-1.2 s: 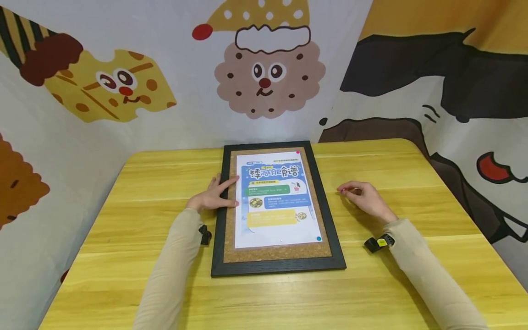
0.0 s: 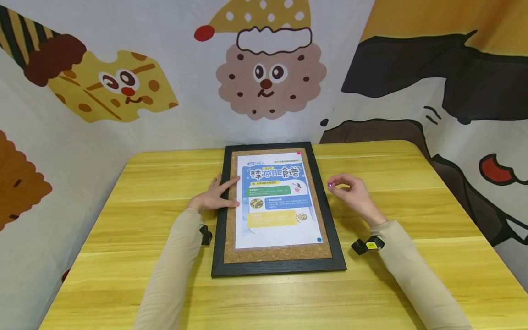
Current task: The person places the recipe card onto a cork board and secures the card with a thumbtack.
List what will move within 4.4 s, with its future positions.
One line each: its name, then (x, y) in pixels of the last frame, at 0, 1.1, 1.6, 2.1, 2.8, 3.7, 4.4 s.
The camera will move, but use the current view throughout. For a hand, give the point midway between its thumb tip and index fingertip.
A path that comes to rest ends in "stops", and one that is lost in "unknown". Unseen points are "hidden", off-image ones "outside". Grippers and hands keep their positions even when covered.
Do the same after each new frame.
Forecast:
purple thumbtack: (331, 186) (291, 194) (272, 208) (256, 219) (242, 237) (238, 245) (237, 246)
right hand: (332, 186) (291, 194) (272, 208) (256, 222) (243, 240) (238, 248) (237, 246)

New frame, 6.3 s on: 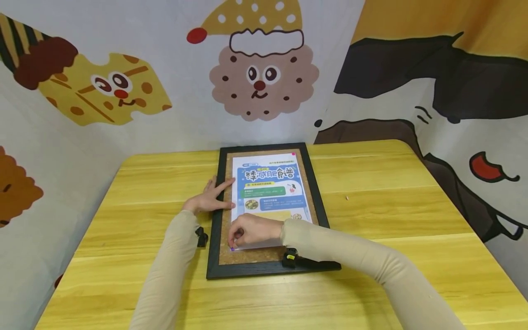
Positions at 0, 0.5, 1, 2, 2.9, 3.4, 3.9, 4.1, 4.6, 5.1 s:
right hand: (232, 248) (234, 249) (244, 235) (275, 222) (296, 204) (309, 197) (323, 194) (330, 193) (345, 190) (350, 196)

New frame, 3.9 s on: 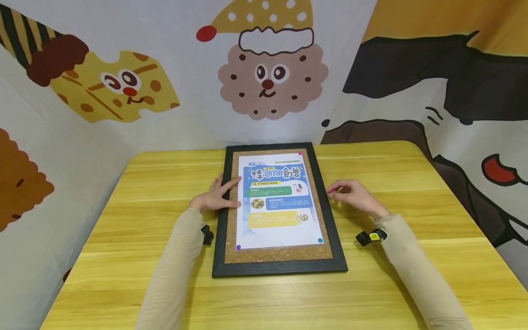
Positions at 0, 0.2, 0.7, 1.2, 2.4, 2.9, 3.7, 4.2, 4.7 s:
white thumbtack: hidden hidden hidden (353, 198) (353, 200) (343, 195) (327, 189) (312, 187) (300, 186)
right hand: (330, 195) (337, 194) (352, 191) (358, 197) (356, 200) (347, 196) (331, 190) (315, 188) (302, 186)

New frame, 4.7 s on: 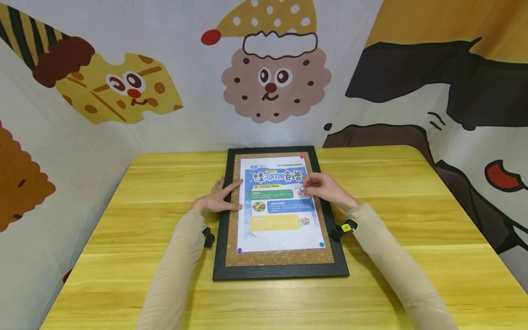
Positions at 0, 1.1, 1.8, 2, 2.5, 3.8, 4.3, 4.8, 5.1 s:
white thumbtack: (302, 189) (282, 186) (273, 180) (270, 178) (264, 173) (246, 160) stops
right hand: (304, 189) (283, 185) (273, 181) (270, 179) (263, 174) (246, 161) stops

